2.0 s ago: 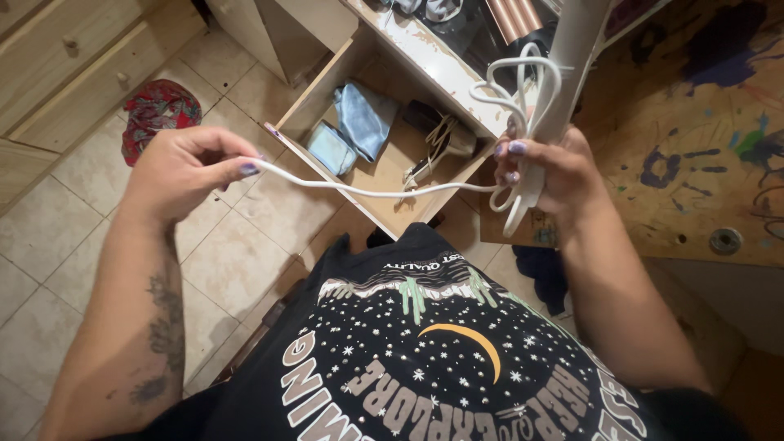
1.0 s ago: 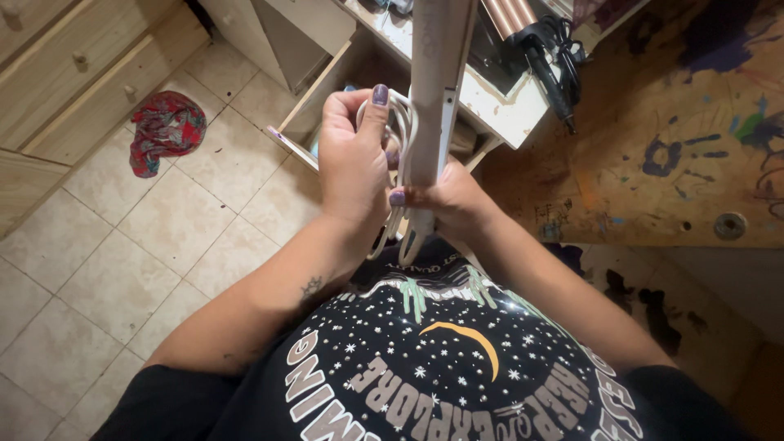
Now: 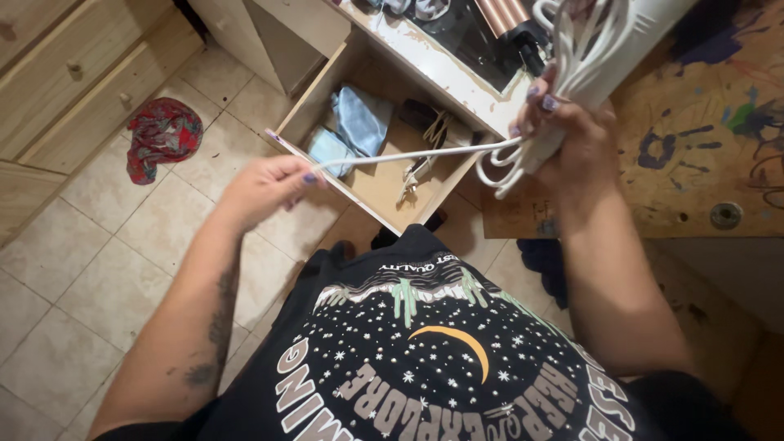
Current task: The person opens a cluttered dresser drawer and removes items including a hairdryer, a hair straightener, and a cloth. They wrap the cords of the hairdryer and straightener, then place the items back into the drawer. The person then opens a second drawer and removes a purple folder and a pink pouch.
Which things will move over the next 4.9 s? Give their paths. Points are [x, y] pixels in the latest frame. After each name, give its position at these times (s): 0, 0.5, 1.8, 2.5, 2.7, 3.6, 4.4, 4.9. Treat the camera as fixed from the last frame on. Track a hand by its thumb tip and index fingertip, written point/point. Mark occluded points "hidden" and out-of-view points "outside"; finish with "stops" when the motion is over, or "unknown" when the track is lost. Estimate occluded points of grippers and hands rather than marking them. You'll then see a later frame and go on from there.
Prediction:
white hair straightener with cord: [593, 76] [462, 92] [449, 76] [398, 86] [394, 84] [351, 94] [423, 97] [477, 84]
left hand: [314, 176]/[324, 183] [371, 104]/[385, 121] [387, 88]/[402, 66] [397, 131]/[422, 95] [389, 126]/[403, 93] [370, 134]/[369, 105] [404, 154]/[384, 108] [327, 196]/[339, 192]
right hand: [538, 96]/[539, 76] [422, 169]/[408, 118] [410, 143]/[398, 106] [398, 157]/[381, 149] [396, 149]/[377, 148] [420, 203]/[405, 168] [394, 161]/[391, 131] [459, 136]/[471, 83]

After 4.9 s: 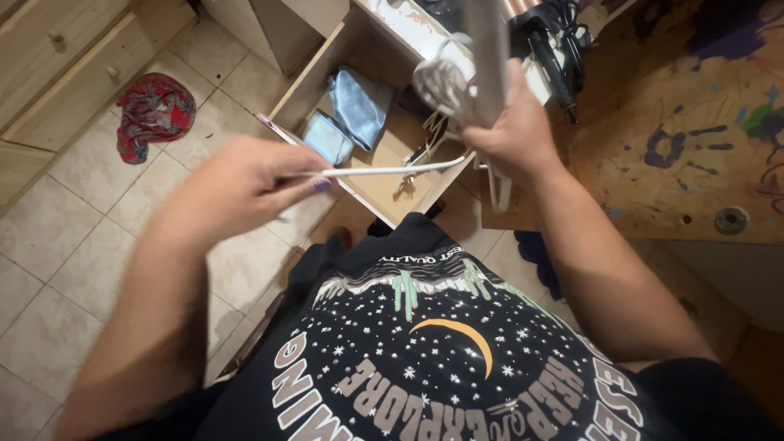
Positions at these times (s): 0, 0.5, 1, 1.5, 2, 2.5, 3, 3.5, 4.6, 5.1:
white hair straightener with cord: [485, 74] [351, 182] [492, 62] [454, 72] [371, 89] [381, 91] [385, 93] [400, 93] [339, 123] [433, 168]
left hand: [326, 187]/[338, 183] [271, 14]/outside [395, 185]/[400, 180] [491, 232]/[483, 219] [499, 150]/[470, 150] [431, 171]/[387, 133] [398, 170]/[284, 120] [409, 160]/[366, 97] [350, 185]/[384, 137] [404, 223]/[401, 162]
right hand: [463, 128]/[477, 73] [415, 202]/[400, 173] [453, 105]/[477, 73] [421, 133]/[430, 111] [409, 185]/[397, 173] [381, 176]/[399, 125] [374, 170]/[400, 121] [376, 199]/[366, 152] [468, 112]/[457, 122] [466, 76]/[462, 58]

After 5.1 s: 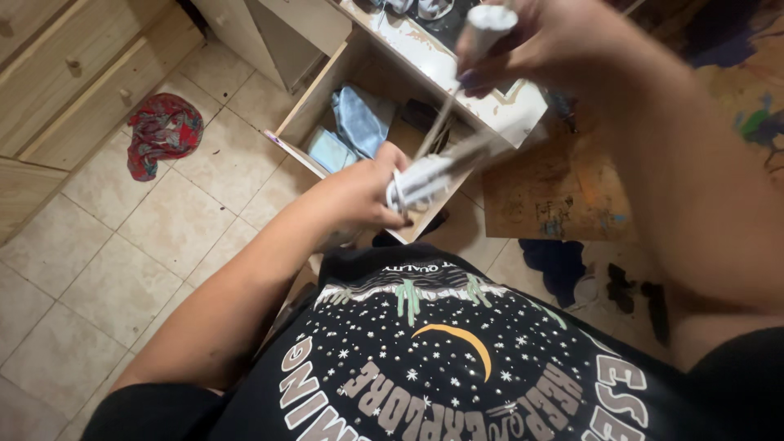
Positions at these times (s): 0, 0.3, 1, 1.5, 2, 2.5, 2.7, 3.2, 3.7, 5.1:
white hair straightener with cord: [435, 172] [356, 116] [343, 124] [344, 127] [353, 127] [340, 157] [326, 154] [314, 154] [336, 166] [364, 178]
left hand: [406, 225]/[404, 167] [382, 157]/[392, 127] [370, 173]/[396, 131] [373, 169]/[390, 135] [386, 170]/[389, 144] [367, 167]/[372, 151] [348, 172]/[354, 154] [309, 169]/[321, 153] [328, 174]/[329, 161] [366, 181]/[344, 157]
right hand: [465, 82]/[461, 66] [416, 155]/[429, 139] [408, 163]/[407, 154] [427, 185]/[409, 163] [433, 201]/[414, 174] [418, 203]/[412, 180] [400, 210]/[394, 184] [349, 197]/[345, 185] [362, 197]/[375, 184] [380, 199]/[388, 173]

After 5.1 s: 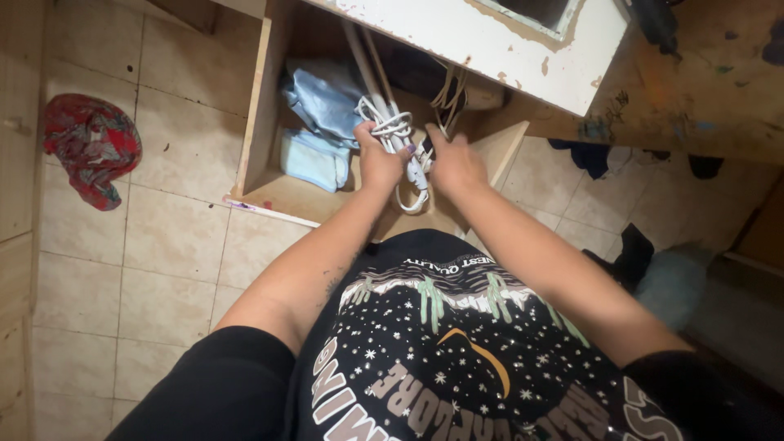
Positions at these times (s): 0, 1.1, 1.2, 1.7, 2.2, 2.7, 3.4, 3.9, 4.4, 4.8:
white hair straightener with cord: [385, 113] [379, 114] [379, 113] [370, 107] [364, 95] stops
rose-gold and black triple-barrel curling iron: [655, 22] [655, 22] [655, 22] outside outside outside [345, 135] [310, 152] [325, 175] [330, 187]
wooden drawer with blue cloths and hair tools: [368, 137] [368, 137] [368, 137] [368, 137] [368, 137] [368, 137] [368, 137] [368, 137] [368, 137] [349, 148]
left hand: [410, 148]/[372, 125] [409, 134]/[369, 120] [411, 133]/[370, 119] [416, 144]/[368, 111] [404, 172]/[382, 156] [338, 169]/[321, 155] [244, 156]/[231, 141] [234, 193]/[232, 186] [269, 220]/[275, 226] [299, 215]/[311, 238]
right hand: [437, 169]/[435, 129] [425, 153]/[440, 133] [425, 153]/[441, 129] [585, 4]/outside outside outside [397, 166]/[396, 100] [355, 179]/[349, 126] [358, 200]/[355, 154] [368, 245]/[371, 213]

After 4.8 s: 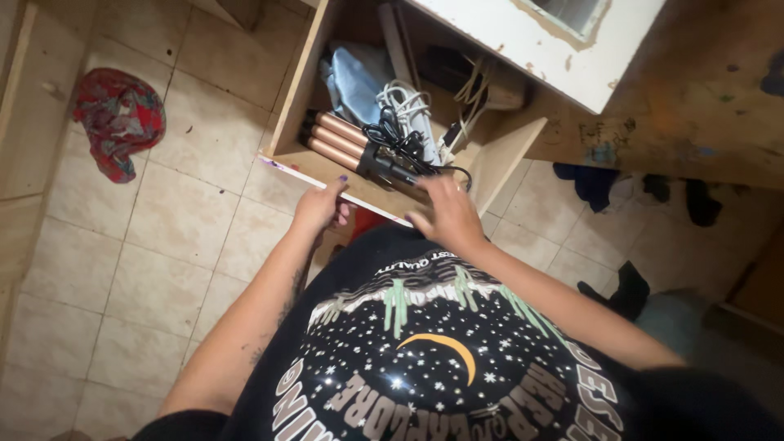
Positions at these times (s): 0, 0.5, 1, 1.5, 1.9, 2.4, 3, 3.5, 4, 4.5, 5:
wooden drawer with blue cloths and hair tools: [398, 123] [402, 125] [407, 88] [444, 68] [407, 59] stops
wooden drawer with purple folder and pink pouch: hidden hidden hidden hidden hidden [374, 96] [355, 91] [355, 89] [358, 91] [355, 84] [347, 70]
left hand: [342, 180]/[349, 206] [346, 177]/[352, 201] [379, 91]/[379, 119] [408, 35]/[399, 43] [355, 103]/[350, 108] [369, 96]/[364, 95] [347, 138]/[347, 147] [343, 77]/[331, 89] [351, 80]/[345, 91] [346, 75]/[342, 88] [316, 81]/[301, 71]
right hand: [411, 214]/[419, 181] [440, 263]/[437, 258] [489, 174]/[482, 179] [523, 104]/[520, 109] [448, 122]/[446, 125] [432, 113]/[443, 114] [426, 122]/[435, 129] [371, 130]/[394, 101] [356, 111]/[390, 84] [352, 103]/[378, 91] [357, 111]/[397, 81]

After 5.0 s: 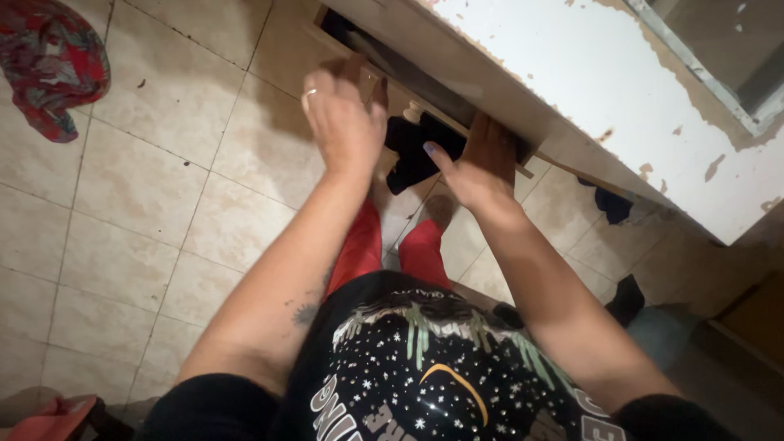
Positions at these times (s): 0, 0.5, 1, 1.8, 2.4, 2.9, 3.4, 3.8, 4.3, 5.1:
wooden drawer with purple folder and pink pouch: [419, 91] [418, 96] [426, 100] [420, 107] [429, 94] [421, 98] [400, 193] [391, 337] outside outside
left hand: [372, 102]/[350, 86] [400, 123]/[371, 43] [420, 130]/[417, 65] [445, 153]/[466, 129] [350, 38]/outside outside [286, 190]/[269, 185] [251, 373]/[224, 370] outside unknown
right hand: [426, 149]/[486, 105] [435, 158]/[478, 102] [441, 138]/[467, 108] [448, 182]/[436, 158] [495, 156]/[508, 151] [505, 144]/[512, 142] [488, 238]/[487, 229] [562, 324]/[553, 288] outside outside

